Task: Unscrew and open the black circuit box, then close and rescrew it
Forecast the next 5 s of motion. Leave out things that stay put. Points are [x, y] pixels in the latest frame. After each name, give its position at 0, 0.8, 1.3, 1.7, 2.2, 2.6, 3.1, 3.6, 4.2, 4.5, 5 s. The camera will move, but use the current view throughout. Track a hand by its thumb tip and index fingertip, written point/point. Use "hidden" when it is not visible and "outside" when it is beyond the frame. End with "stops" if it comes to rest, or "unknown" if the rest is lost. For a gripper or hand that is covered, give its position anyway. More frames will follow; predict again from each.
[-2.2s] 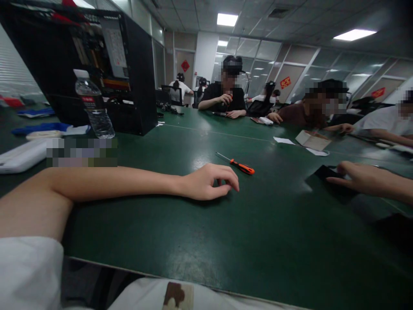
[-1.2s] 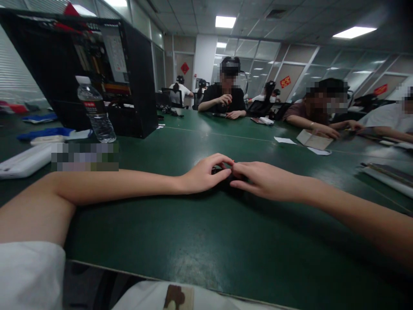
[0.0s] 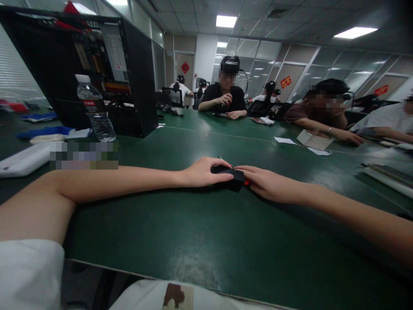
orange and black screwdriver: [241, 177] [248, 180] [264, 188] [260, 186] [266, 173] [267, 167] [286, 150] [274, 140] [278, 141] [286, 146] [282, 146]
left hand: [233, 178]/[234, 169] [235, 183]/[238, 173] stops
right hand: [248, 183]/[231, 173] [251, 187]/[237, 179] [267, 195]/[252, 188] [260, 195]/[246, 186] [265, 180]/[255, 175] [266, 175]/[246, 162] [277, 160]/[263, 134] [270, 139]/[270, 115] [271, 140]/[272, 123] [274, 147]/[279, 142] [273, 140]/[275, 138]

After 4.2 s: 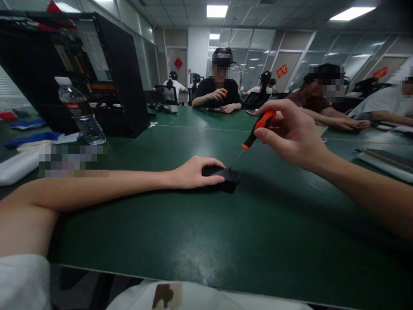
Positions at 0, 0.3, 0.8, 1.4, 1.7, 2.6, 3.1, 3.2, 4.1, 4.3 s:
orange and black screwdriver: [255, 134] [261, 139] [260, 140] [262, 144] [264, 145] [264, 149] [263, 147] [263, 147] [259, 158] [261, 153]
right hand: [253, 134]/[255, 116] [256, 140]/[261, 135] [256, 134]/[260, 131] [257, 141]/[256, 134] [260, 149]/[252, 131] [262, 156]/[250, 137] [259, 154]/[252, 136] [258, 151]/[254, 137] [263, 165]/[244, 150] [259, 156]/[248, 137]

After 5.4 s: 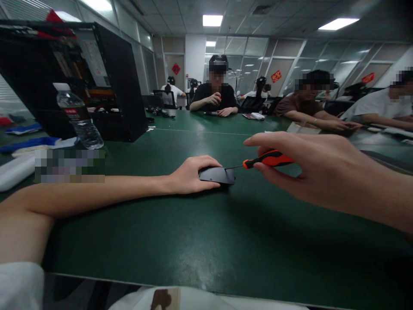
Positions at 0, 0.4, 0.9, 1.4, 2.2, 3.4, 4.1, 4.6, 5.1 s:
orange and black screwdriver: [259, 160] [259, 160] [255, 167] [246, 173] [245, 181] stops
right hand: [264, 168]/[243, 148] [261, 168]/[249, 153] [257, 174]/[240, 162] [247, 181]/[239, 173] [247, 190]/[239, 183] [255, 196]/[236, 193] [254, 196]/[234, 190] [254, 198]/[237, 198] [255, 195]/[231, 191]

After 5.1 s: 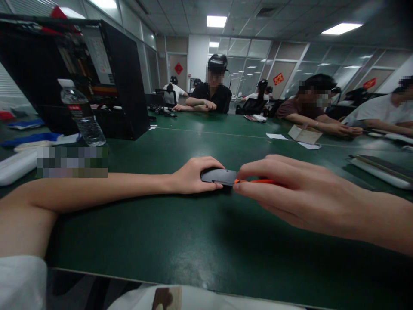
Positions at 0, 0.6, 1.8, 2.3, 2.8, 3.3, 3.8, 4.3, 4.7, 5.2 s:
orange and black screwdriver: [246, 182] [243, 181] [263, 175] [271, 174] [252, 177] [244, 169] [237, 173] [247, 175] stops
right hand: [258, 196]/[234, 191] [257, 190]/[236, 184] [267, 177]/[251, 176] [272, 177]/[260, 178] [250, 182]/[244, 183] [249, 170]/[243, 176] [243, 172]/[237, 177] [241, 179]/[237, 175] [242, 179]/[240, 175] [233, 185]/[229, 183]

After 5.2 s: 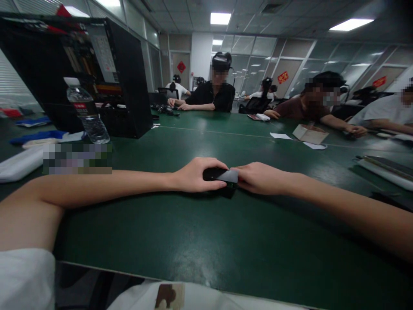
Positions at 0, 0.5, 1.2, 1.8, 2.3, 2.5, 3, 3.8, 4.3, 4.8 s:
orange and black screwdriver: [249, 175] [246, 176] [239, 170] [236, 170] [234, 171] [233, 172] [251, 177] [252, 195] stops
left hand: [225, 187]/[230, 173] [222, 187]/[229, 171] [213, 181]/[219, 169] [213, 180]/[219, 169] [214, 180]/[219, 169] [214, 180]/[220, 170] [214, 179]/[220, 170] [219, 179]/[221, 168] stops
right hand: [236, 184]/[232, 182] [248, 184]/[250, 183] [241, 178]/[243, 177] [237, 177]/[236, 177] [234, 178]/[234, 179] [233, 180]/[234, 180] [252, 183]/[259, 184] [229, 183]/[230, 175] [229, 180]/[230, 174] [230, 173]/[230, 176]

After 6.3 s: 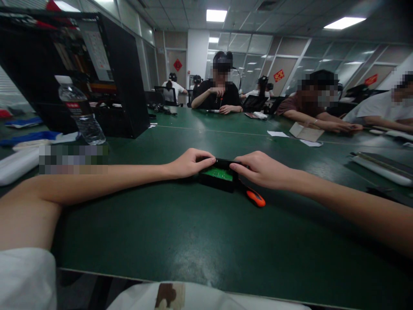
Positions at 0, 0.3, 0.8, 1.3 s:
left hand: [217, 161]/[218, 166] [215, 157]/[215, 161] [215, 158]/[213, 162] [214, 153]/[212, 160]

